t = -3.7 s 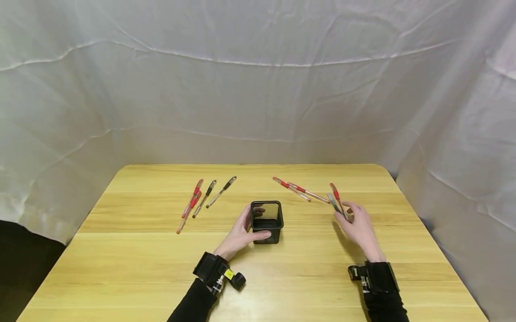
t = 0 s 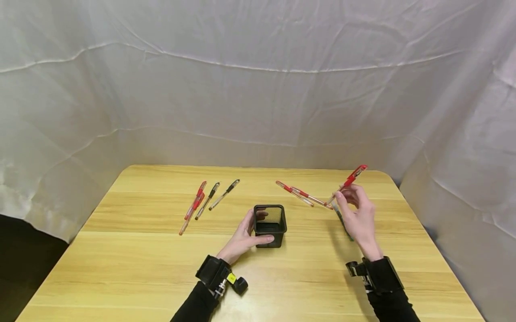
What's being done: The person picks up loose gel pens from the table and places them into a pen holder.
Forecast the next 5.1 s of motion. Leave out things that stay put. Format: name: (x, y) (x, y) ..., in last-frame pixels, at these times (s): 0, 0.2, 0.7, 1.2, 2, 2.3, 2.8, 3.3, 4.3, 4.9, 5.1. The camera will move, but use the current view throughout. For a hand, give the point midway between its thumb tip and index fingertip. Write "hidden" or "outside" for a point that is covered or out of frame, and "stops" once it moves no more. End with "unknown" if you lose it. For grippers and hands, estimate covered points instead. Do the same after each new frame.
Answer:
red gel pen: (345, 186) (331, 185) (298, 190) (284, 195) (264, 219) stops
green pen with translucent cap: (341, 219) (341, 219) (341, 219) (341, 219) (341, 219) (341, 219) (341, 219) (341, 219) (343, 220) (347, 210) (346, 206)
right hand: (340, 191) (326, 190) (295, 197) (283, 203) (303, 203) (323, 205) (340, 203) (345, 215) (342, 220) (346, 204) (348, 198)

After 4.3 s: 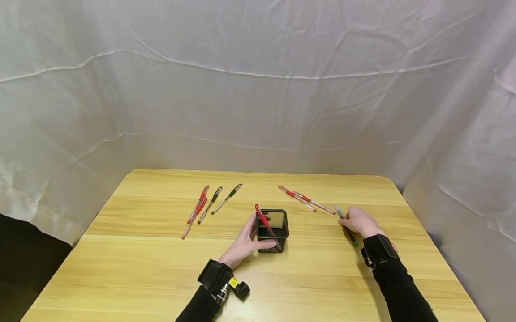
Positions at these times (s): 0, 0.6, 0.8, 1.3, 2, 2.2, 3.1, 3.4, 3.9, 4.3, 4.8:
green pen with translucent cap: (346, 224) (349, 215) (349, 210) (347, 197) (333, 193) (326, 193) (294, 199) (288, 203) (285, 208) (270, 223) (270, 223)
right hand: (344, 225) (349, 209) (351, 203) (349, 195) (335, 193) (326, 194) (295, 200) (289, 203) (285, 208) (291, 210) (311, 208)

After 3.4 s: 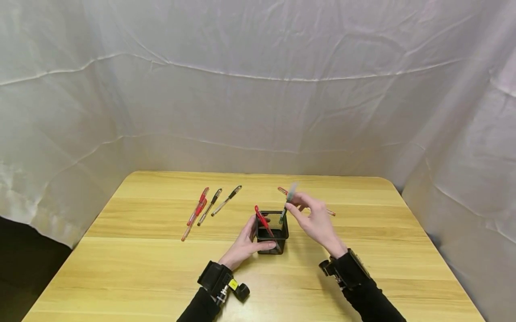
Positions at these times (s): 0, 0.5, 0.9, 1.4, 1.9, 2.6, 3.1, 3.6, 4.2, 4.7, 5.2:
green pen with translucent cap: (287, 204) (284, 209) (270, 224) stops
red gel pen: (284, 191) (284, 191) (284, 191) (284, 191) (284, 191) (284, 191) (284, 191) (284, 191) (299, 198) (299, 202) (302, 212)
right hand: (289, 204) (284, 209) (290, 211) (310, 209) (317, 212) (311, 211) (304, 207) (302, 207) (300, 208) (302, 209) (306, 219)

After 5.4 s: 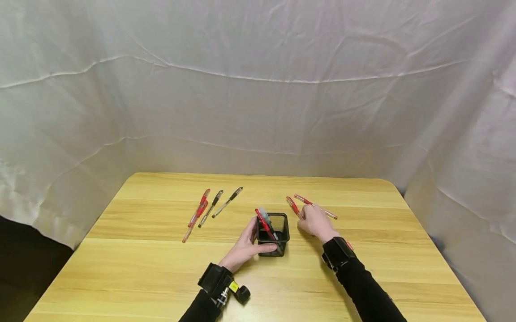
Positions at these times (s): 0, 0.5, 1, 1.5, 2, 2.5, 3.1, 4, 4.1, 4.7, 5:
red gel pen: (300, 215) (302, 214) (307, 214) (310, 210) (308, 208) (302, 202) (286, 206) (270, 224) stops
right hand: (305, 223) (306, 221) (308, 220) (309, 216) (306, 214) (300, 208) (284, 212) (293, 213) (298, 213) (308, 215) (309, 213)

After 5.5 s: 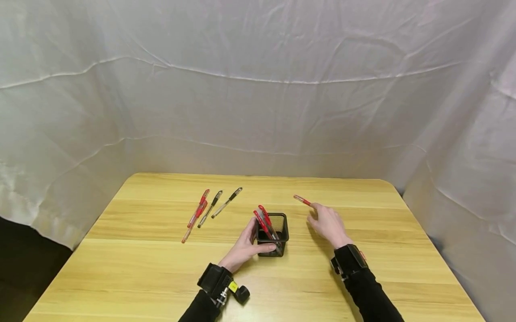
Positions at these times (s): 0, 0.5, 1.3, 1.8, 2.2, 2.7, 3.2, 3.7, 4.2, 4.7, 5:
red gel pen: (311, 205) (312, 206) (311, 210) (313, 215) (314, 216) (314, 212) (312, 207) (309, 202) (310, 197) (301, 197) (295, 198)
right hand: (312, 211) (315, 213) (316, 211) (319, 217) (316, 218) (314, 212) (313, 208) (311, 203) (308, 200) (299, 201) (293, 203)

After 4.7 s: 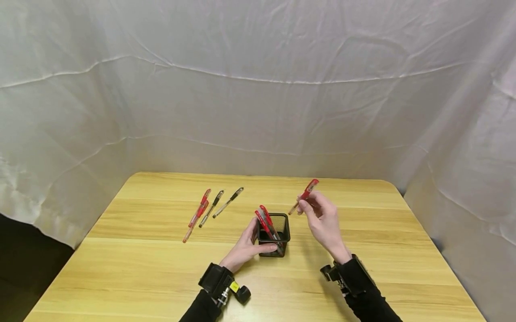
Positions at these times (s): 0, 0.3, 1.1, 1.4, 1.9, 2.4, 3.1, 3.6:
red gel pen: (303, 197) (297, 198) (285, 206) (283, 216) (279, 221) stops
right hand: (301, 201) (294, 203) (285, 208) (285, 212) (291, 220) (293, 227) (278, 228) (277, 230)

